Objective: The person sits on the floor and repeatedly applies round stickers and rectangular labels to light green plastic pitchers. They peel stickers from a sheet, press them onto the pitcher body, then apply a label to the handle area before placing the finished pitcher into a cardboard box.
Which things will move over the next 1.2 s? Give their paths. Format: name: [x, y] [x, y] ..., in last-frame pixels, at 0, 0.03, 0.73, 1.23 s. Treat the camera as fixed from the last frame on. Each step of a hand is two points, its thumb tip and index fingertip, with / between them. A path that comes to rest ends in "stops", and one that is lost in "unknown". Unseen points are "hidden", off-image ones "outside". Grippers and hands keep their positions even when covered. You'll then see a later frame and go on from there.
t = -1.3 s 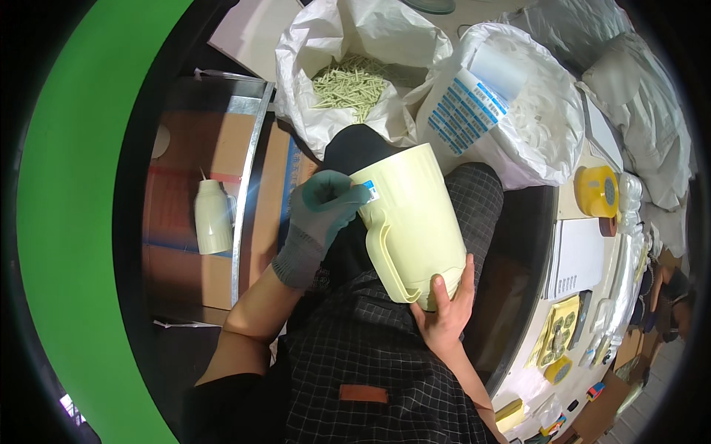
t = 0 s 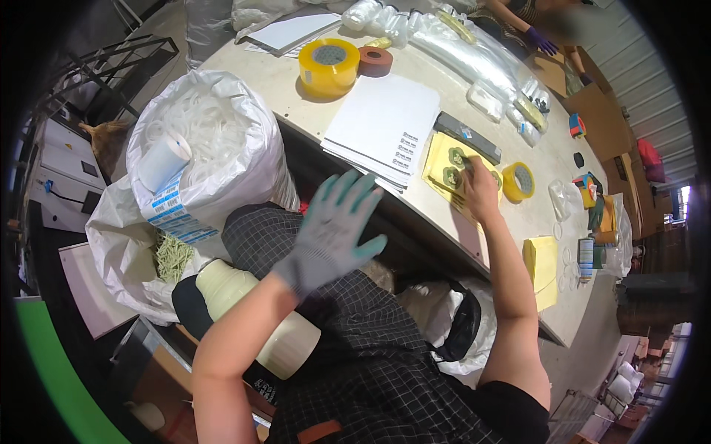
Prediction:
small rectangular label with dark print: hidden hidden [413, 140] [288, 244]
left hand: [380, 237]/[377, 188] [388, 229]/[385, 180] [412, 208]/[409, 163] [395, 326]/[391, 296]
right hand: [461, 171]/[468, 163] [456, 164]/[462, 158] [421, 136]/[439, 143] [295, 236]/[314, 228]

